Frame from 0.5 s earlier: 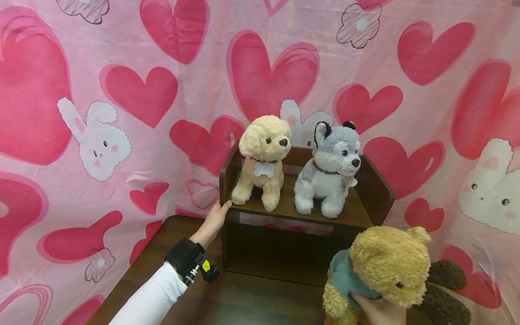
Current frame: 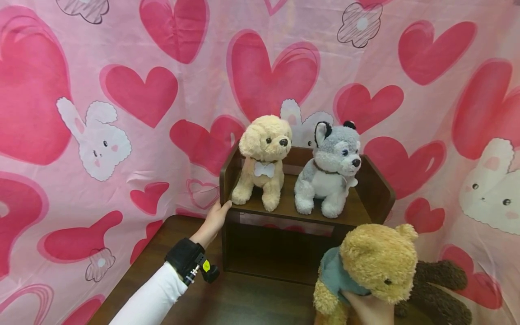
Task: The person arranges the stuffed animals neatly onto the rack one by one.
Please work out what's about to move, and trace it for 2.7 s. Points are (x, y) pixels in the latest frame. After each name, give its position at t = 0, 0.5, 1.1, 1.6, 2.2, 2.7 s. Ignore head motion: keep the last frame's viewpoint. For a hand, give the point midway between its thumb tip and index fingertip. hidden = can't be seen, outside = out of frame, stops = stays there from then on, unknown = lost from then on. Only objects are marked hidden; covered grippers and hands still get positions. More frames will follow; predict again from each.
golden teddy bear in a teal shirt: (363, 274) (354, 272) (346, 270) (336, 267) (327, 264) (319, 263)
right hand: (362, 281) (353, 274) (349, 271) (339, 267) (327, 259) (319, 259)

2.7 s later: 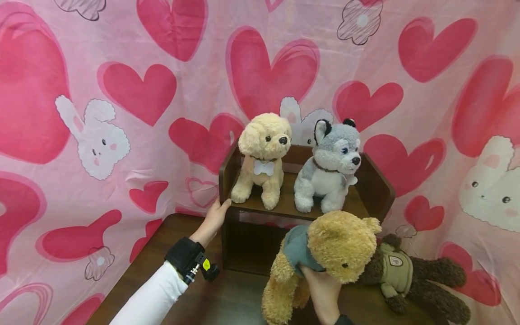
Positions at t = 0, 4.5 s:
golden teddy bear in a teal shirt: (318, 261) (276, 245)
right hand: (318, 258) (288, 246)

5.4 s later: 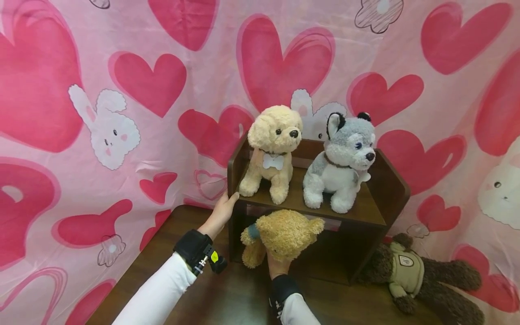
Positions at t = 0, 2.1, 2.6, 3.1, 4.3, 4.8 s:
golden teddy bear in a teal shirt: (279, 238) hidden hidden (264, 222) stops

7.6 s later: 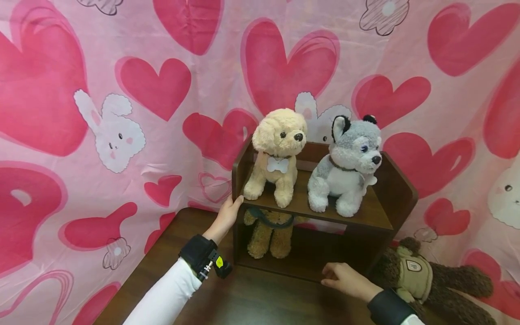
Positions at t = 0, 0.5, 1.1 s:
right hand: (322, 284) (331, 287) (347, 291)

